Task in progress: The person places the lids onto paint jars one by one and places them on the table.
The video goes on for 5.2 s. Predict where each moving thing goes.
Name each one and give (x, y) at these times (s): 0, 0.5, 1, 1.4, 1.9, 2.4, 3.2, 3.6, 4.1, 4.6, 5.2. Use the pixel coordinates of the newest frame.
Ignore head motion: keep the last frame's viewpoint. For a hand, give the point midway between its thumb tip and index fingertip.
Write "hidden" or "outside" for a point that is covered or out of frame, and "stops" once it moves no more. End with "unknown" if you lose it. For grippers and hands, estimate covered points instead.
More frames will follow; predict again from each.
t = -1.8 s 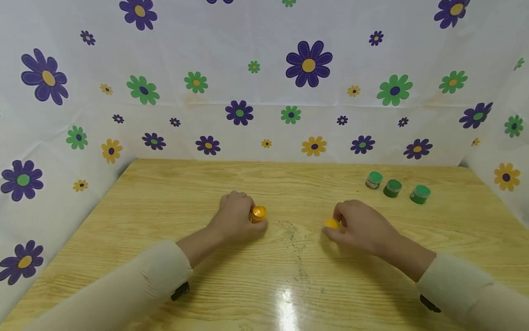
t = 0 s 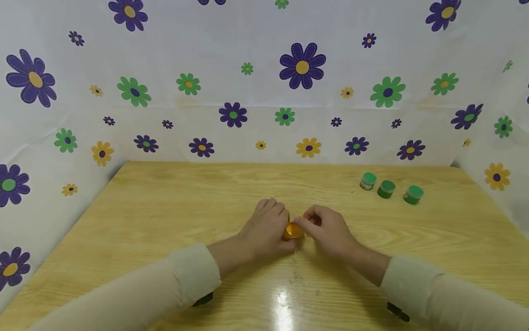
right hand: (290, 216) (289, 220) (289, 222) (286, 225) (292, 229) (287, 220) (289, 223) (291, 228) (287, 222) (289, 223) (290, 227)

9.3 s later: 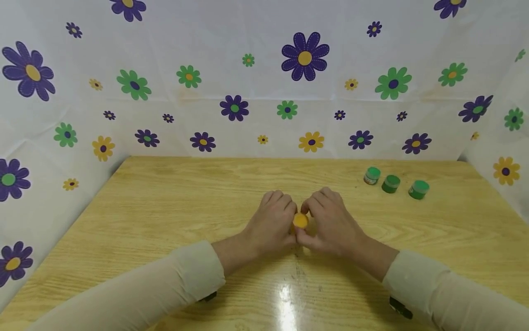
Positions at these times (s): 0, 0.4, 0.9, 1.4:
small yellow paint jar: (299, 225) (300, 226) (302, 229) (322, 222)
yellow jar lid: (301, 221) (301, 221) (304, 225) (322, 217)
right hand: (291, 218) (291, 218) (294, 223) (311, 216)

